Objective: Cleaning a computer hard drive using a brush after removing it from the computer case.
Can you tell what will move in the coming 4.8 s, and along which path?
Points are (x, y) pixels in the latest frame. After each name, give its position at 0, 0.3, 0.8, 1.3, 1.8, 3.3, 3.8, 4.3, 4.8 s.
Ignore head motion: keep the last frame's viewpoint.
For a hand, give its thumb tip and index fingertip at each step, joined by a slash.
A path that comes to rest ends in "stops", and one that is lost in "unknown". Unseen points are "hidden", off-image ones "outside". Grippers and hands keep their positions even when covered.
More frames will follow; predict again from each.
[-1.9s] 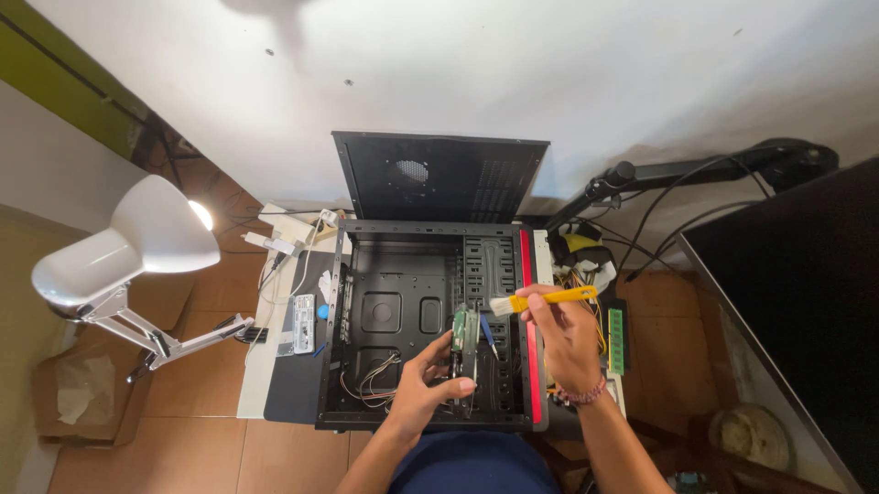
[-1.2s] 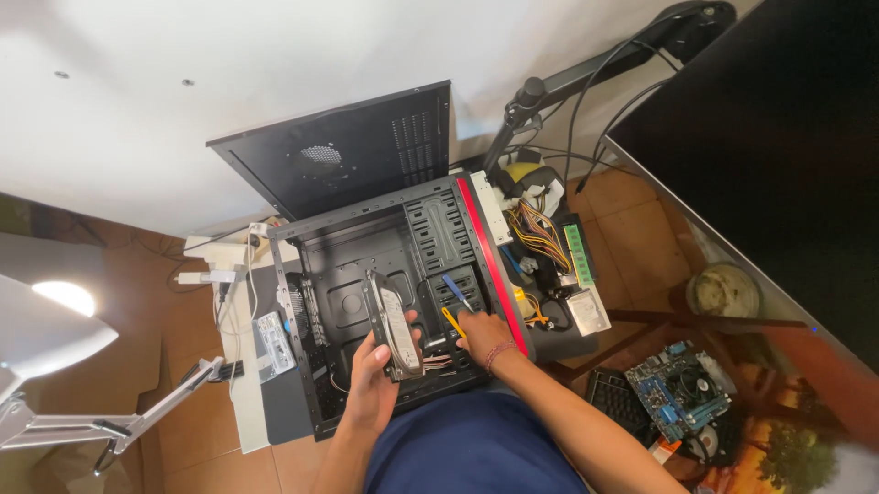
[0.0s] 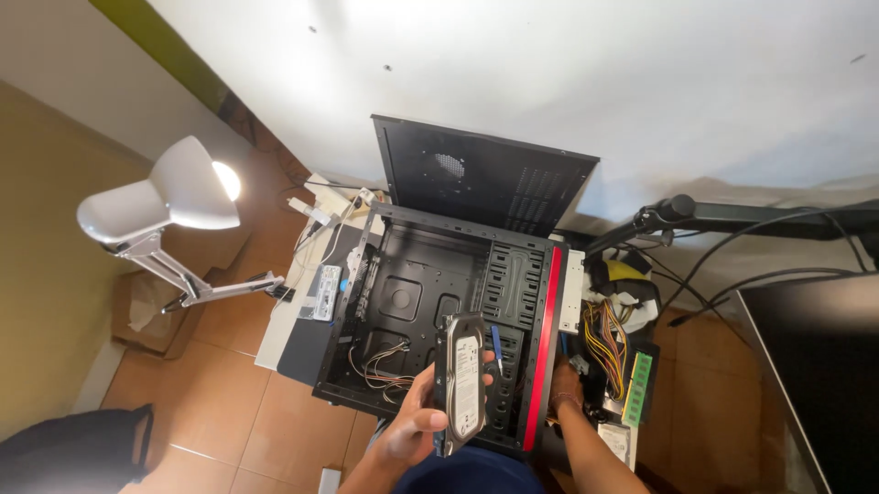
silver hard drive with white label: (463, 383) (458, 384) (448, 374) (402, 355) (369, 349) (417, 359) (413, 357) (403, 346) (410, 351)
wide wooden paintbrush with red tip: hidden hidden (600, 374) (477, 323) (446, 336) (479, 327) (462, 323) (468, 331) (446, 334)
left hand: (444, 418)/(476, 350) (429, 412)/(475, 353) (422, 390)/(474, 346) (367, 361)/(431, 343) (328, 356)/(408, 334) (378, 343)/(442, 347) (377, 343)/(441, 350) (368, 331)/(435, 337) (377, 330)/(436, 339)
right hand: (551, 364)/(554, 358) (554, 371)/(558, 364) (590, 364)/(594, 366) (467, 316)/(474, 313) (437, 322)/(445, 311) (477, 327)/(481, 297) (454, 328)/(454, 300) (466, 330)/(465, 306) (442, 340)/(442, 310)

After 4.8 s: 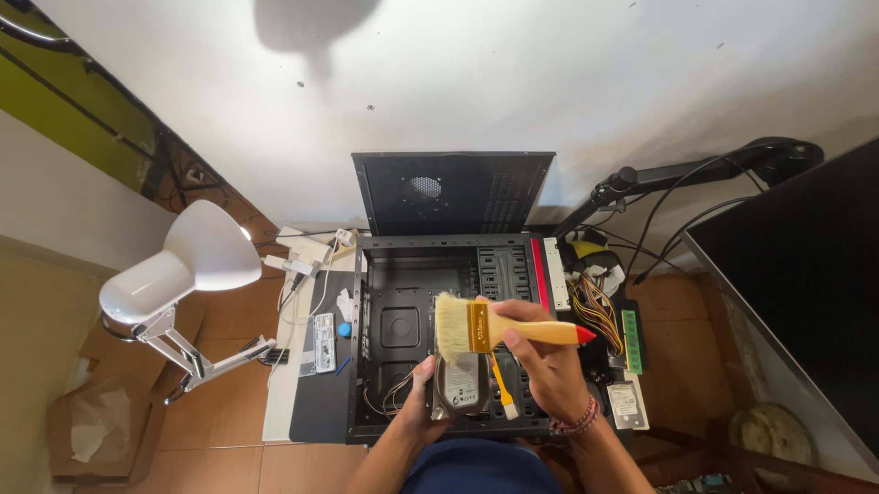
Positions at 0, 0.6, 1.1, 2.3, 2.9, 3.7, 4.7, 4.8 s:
silver hard drive with white label: (460, 365) (461, 363) (459, 363) (452, 356) (458, 348) (470, 343) (447, 337) (448, 337)
wide wooden paintbrush with red tip: (511, 329) (539, 312) (522, 324) (533, 325) (534, 323) (541, 338) (525, 349) (538, 340)
left hand: (428, 355)/(477, 348) (428, 360)/(475, 349) (429, 363)/(468, 348) (425, 351)/(470, 349) (430, 344)/(466, 334) (441, 344)/(488, 330) (422, 342)/(468, 325) (422, 342)/(462, 323)
right hand: (511, 336)/(499, 311) (540, 313)/(537, 298) (533, 320)/(524, 306) (538, 323)/(531, 311) (539, 320)/(532, 309) (547, 333)/(537, 324) (529, 352)/(518, 342) (543, 337)/(535, 327)

